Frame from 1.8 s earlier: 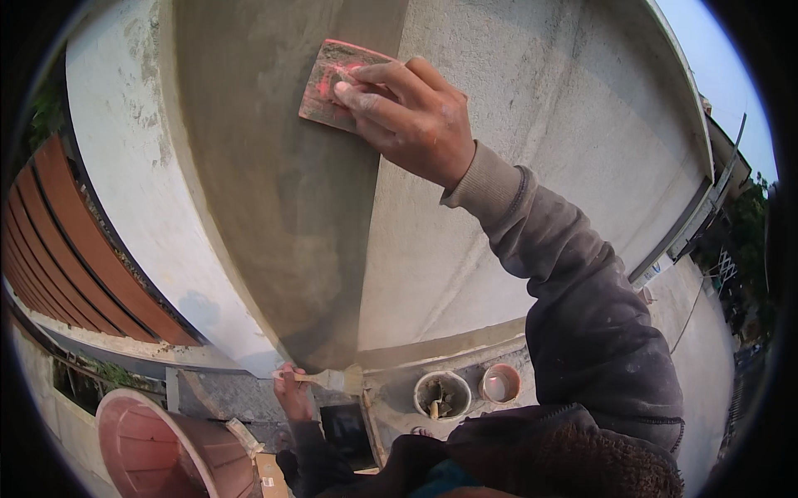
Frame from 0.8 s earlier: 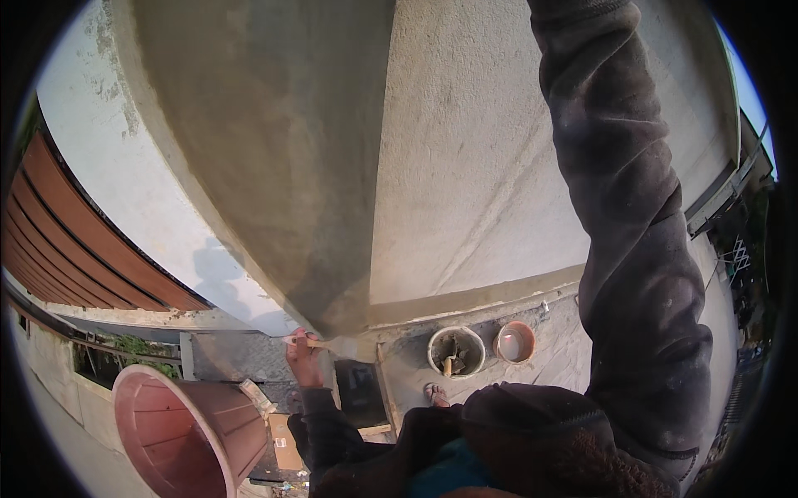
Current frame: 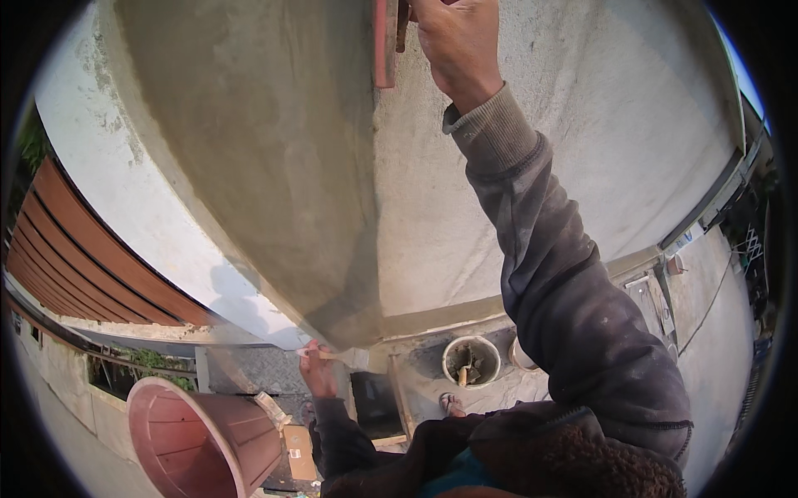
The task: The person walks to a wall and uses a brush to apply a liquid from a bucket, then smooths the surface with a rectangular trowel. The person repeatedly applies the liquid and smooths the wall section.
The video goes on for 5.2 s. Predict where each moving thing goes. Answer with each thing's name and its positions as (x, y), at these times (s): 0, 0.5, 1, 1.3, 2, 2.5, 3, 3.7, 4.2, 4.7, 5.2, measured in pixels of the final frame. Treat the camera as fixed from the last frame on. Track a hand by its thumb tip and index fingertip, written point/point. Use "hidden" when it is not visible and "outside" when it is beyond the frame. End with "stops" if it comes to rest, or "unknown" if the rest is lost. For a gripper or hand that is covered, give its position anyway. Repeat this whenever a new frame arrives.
red rectangular plastering float: (385, 37) (451, 364) (479, 382) (492, 376) (479, 340) (412, 202) (401, 96) (393, 109) (389, 181) (394, 144) (431, 269)
wooden-handled paintbrush: (347, 357) (355, 389) (398, 411) (395, 422) (393, 406) (372, 384) (363, 378) (364, 377) (364, 380) (365, 382) (365, 367)
left hand: (312, 346)/(313, 341) (323, 370)/(323, 367) (377, 391)/(376, 391) (375, 404)/(375, 406) (376, 390)/(377, 396) (364, 359)/(361, 358) (354, 355)/(353, 355) (354, 352)/(352, 356) (356, 353)/(353, 358) (351, 355)/(351, 355) (333, 347)/(339, 344)
right hand: outside (451, 354)/(449, 345) (478, 377)/(476, 376) (472, 373)/(475, 370) (482, 333)/(475, 328) (424, 219)/(428, 190) (413, 109)/(421, 66) (398, 96)/(400, 57) (393, 163)/(389, 133) (400, 142)/(403, 105) (436, 261)/(436, 235)

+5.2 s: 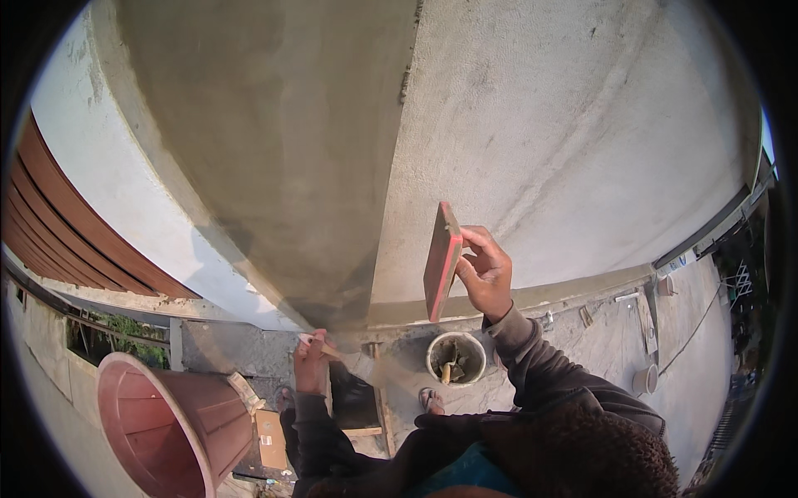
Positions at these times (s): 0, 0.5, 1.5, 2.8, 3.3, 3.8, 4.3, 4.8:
red rectangular plastering float: (441, 261) (436, 83) (364, 316) (354, 192) (352, 216) (366, 256) (382, 296) (448, 96)
wooden-handled paintbrush: (349, 360) (332, 344) (303, 337) (338, 333) stops
left hand: (315, 335)/(322, 332) (309, 329)/(314, 325) (272, 327)/(281, 321) (292, 322)/(300, 319) (288, 323)/(296, 319) (292, 318)/(300, 315) (289, 319)/(297, 315) (295, 323)/(302, 320)
right hand: (448, 253)/(452, 223) (423, 83)/(464, 35) (366, 328)/(356, 313) (357, 187)/(336, 171) (359, 218)/(337, 203) unknown

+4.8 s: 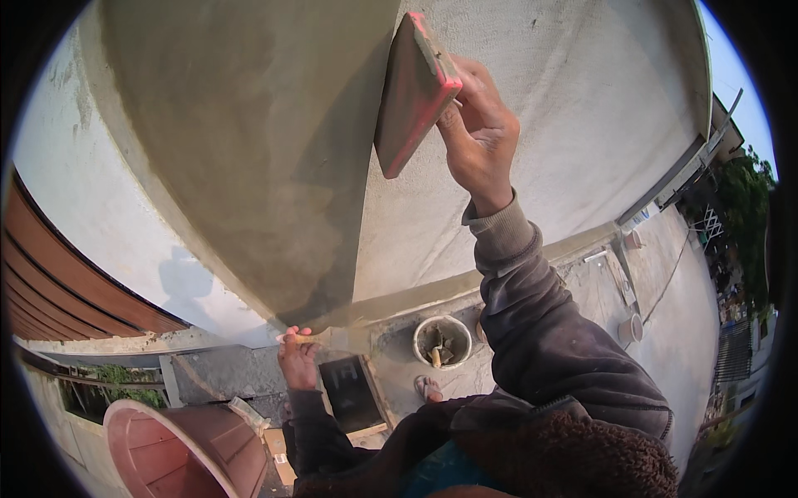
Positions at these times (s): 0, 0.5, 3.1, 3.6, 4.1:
red rectangular plastering float: (414, 95) (396, 122) (326, 137) (320, 119) (347, 50)
right hand: (432, 101)/(435, 58) (409, 103)/(401, 69) (335, 167)/(318, 153) (340, 148)/(324, 139) (309, 97)/(305, 79)

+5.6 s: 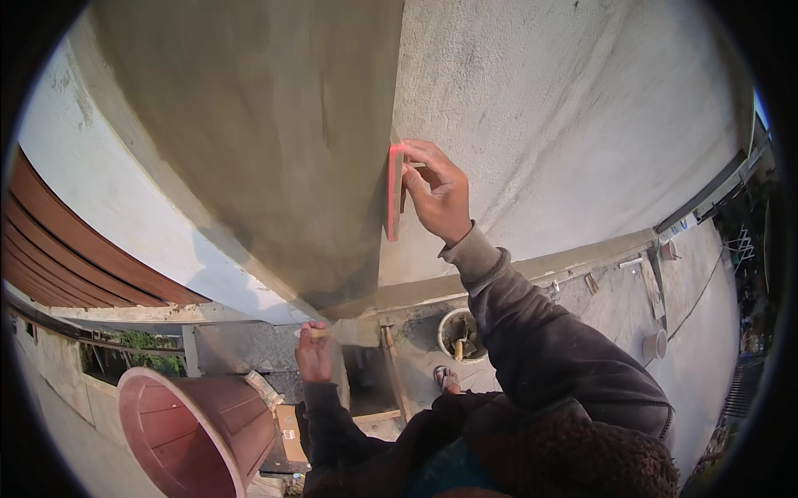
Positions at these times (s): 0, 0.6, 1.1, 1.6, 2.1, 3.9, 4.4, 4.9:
red rectangular plastering float: (395, 190) (432, 23) (419, 127) outside outside (315, 35) outside (421, 101)
right hand: (402, 166)/(396, 142) outside (439, 105)/(439, 71) outside outside (333, 70)/(298, 57) outside unknown

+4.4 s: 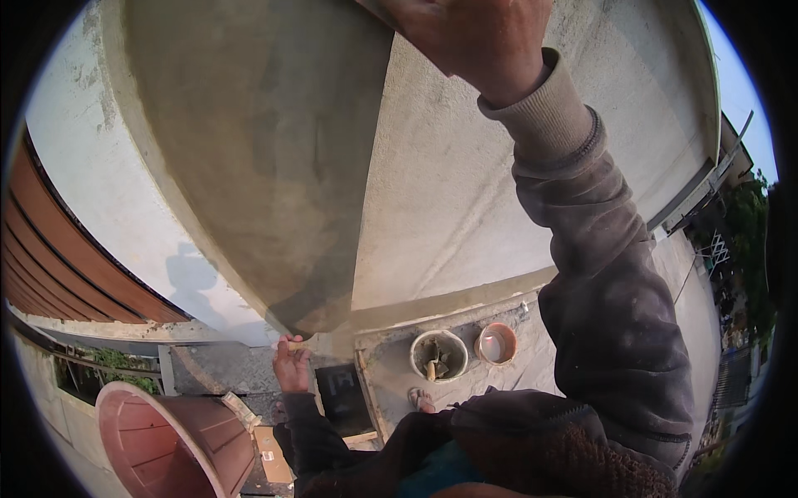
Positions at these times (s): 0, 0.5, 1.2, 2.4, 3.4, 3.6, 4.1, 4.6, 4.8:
red rectangular plastering float: (378, 10) (410, 142) (437, 289) (344, 184) (380, 82) (357, 165) (340, 202) (347, 191) (358, 129)
wooden-handled paintbrush: (318, 344) (328, 339) (355, 340) (273, 337) (264, 333) (266, 333) (257, 328) stops
left hand: (279, 339)/(285, 337) (291, 331)/(297, 332) (311, 345)/(321, 340) (251, 321)/(253, 313) (240, 314)/(244, 308) (240, 314)/(244, 307) (226, 309)/(231, 303) stops
right hand: outside outside (448, 287)/(443, 251) (341, 180)/(337, 169) (390, 59)/(405, 34) (361, 162)/(356, 150) (340, 194)/(337, 187) (348, 190)/(343, 183) (364, 116)/(367, 99)

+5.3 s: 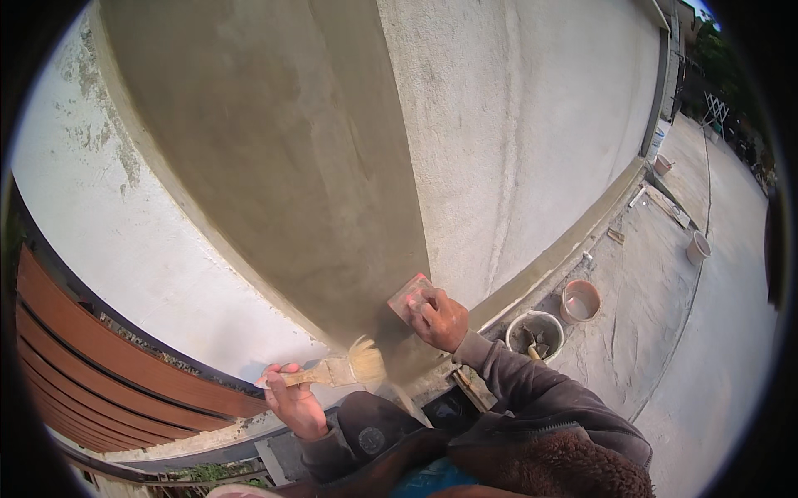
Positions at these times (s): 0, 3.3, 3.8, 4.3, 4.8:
red rectangular plastering float: (413, 300) hidden (407, 265) (441, 339) (425, 259)
wooden-handled paintbrush: (332, 370) (339, 388) (332, 383) (355, 379) (354, 385)
left hand: (270, 378)/(277, 368) (272, 385)/(274, 377) (268, 389)/(277, 377) (291, 387)/(295, 374) (297, 383)/(303, 374)

